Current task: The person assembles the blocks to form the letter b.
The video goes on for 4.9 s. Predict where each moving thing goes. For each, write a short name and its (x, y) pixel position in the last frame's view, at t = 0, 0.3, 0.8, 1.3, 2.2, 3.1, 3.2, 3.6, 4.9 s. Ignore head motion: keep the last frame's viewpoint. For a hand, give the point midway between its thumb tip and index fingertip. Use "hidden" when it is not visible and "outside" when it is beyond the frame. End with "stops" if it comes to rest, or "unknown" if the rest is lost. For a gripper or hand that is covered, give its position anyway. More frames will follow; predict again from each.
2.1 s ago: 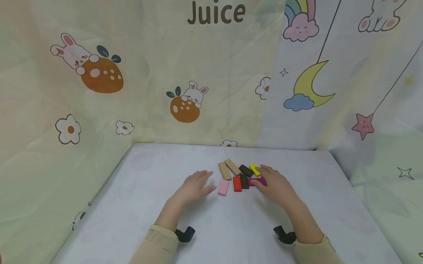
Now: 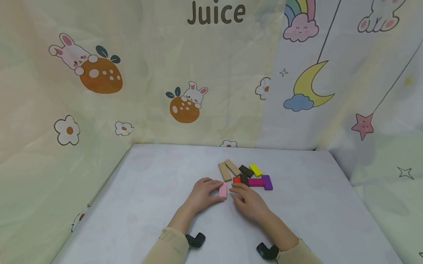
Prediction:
light pink block: (223, 191) (224, 195) (220, 202) stops
red block: (237, 180) (237, 180) (237, 180) (236, 182) (234, 188) (233, 189) (233, 189) (233, 190) (221, 187)
left hand: (225, 192) (226, 196) (223, 204) (222, 206) stops
right hand: (231, 195) (233, 195) (234, 193) (235, 193) (234, 194) (235, 191) (235, 191) (235, 192) (223, 189)

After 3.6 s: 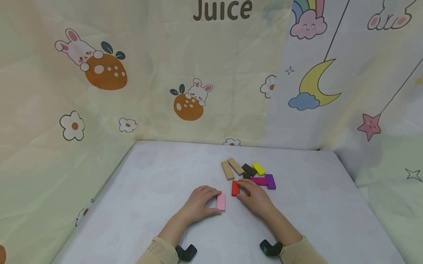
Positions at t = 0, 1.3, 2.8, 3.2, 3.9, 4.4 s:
red block: (236, 188) (224, 185) stops
right hand: (238, 191) (226, 187) (229, 186) (226, 191) stops

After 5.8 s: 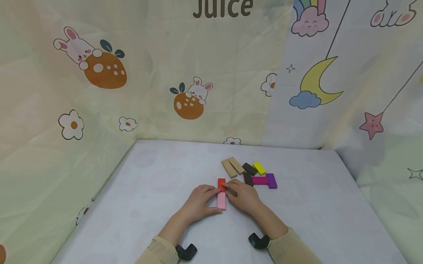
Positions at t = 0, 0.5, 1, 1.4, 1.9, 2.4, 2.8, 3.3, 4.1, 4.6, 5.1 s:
plain wooden block: (229, 168) (229, 168) (228, 168) (227, 168) (227, 169) (226, 169) (225, 169) (225, 168) (225, 167) (221, 168) (221, 168)
right hand: (225, 191) (233, 183) (231, 183) (231, 179) (237, 176) (232, 175) (229, 172) (227, 168) (227, 168) (224, 168) (224, 168)

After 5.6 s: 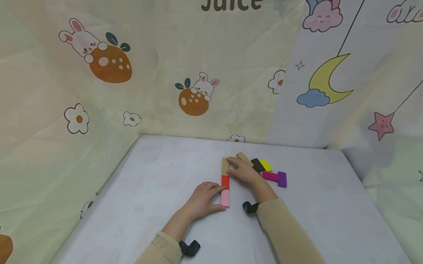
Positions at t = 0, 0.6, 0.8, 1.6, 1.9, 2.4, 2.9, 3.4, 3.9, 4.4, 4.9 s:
plain wooden block: (244, 158) (244, 158) (244, 158) (244, 159) (243, 159) (243, 162) (242, 163) (241, 166) stops
right hand: (227, 165) (228, 166) (229, 167) (245, 171) (243, 173) (242, 174) (242, 174) (242, 174) (243, 171) (243, 168) (242, 167)

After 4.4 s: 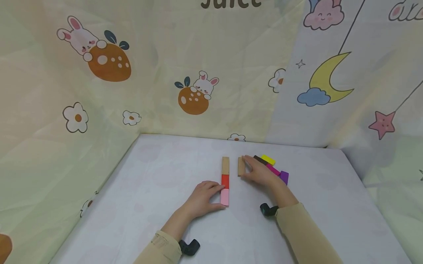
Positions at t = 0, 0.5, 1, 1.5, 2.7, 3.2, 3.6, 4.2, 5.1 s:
plain wooden block: (241, 166) (240, 166) (239, 164) (235, 154) (226, 149) stops
right hand: (243, 167) (242, 166) (240, 164) (236, 154) (229, 148) stops

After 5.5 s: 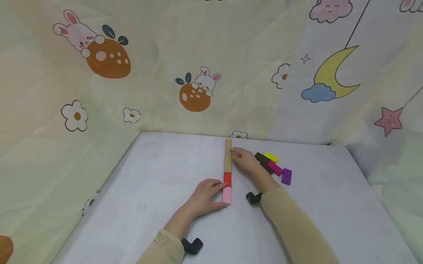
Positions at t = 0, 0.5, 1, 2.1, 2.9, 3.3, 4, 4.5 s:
black block: (267, 169) (267, 169) (267, 169) (264, 171) (261, 174) stops
right hand: (233, 153) (246, 170) (265, 182) (270, 180) (268, 181) (268, 180) (265, 177) (265, 177)

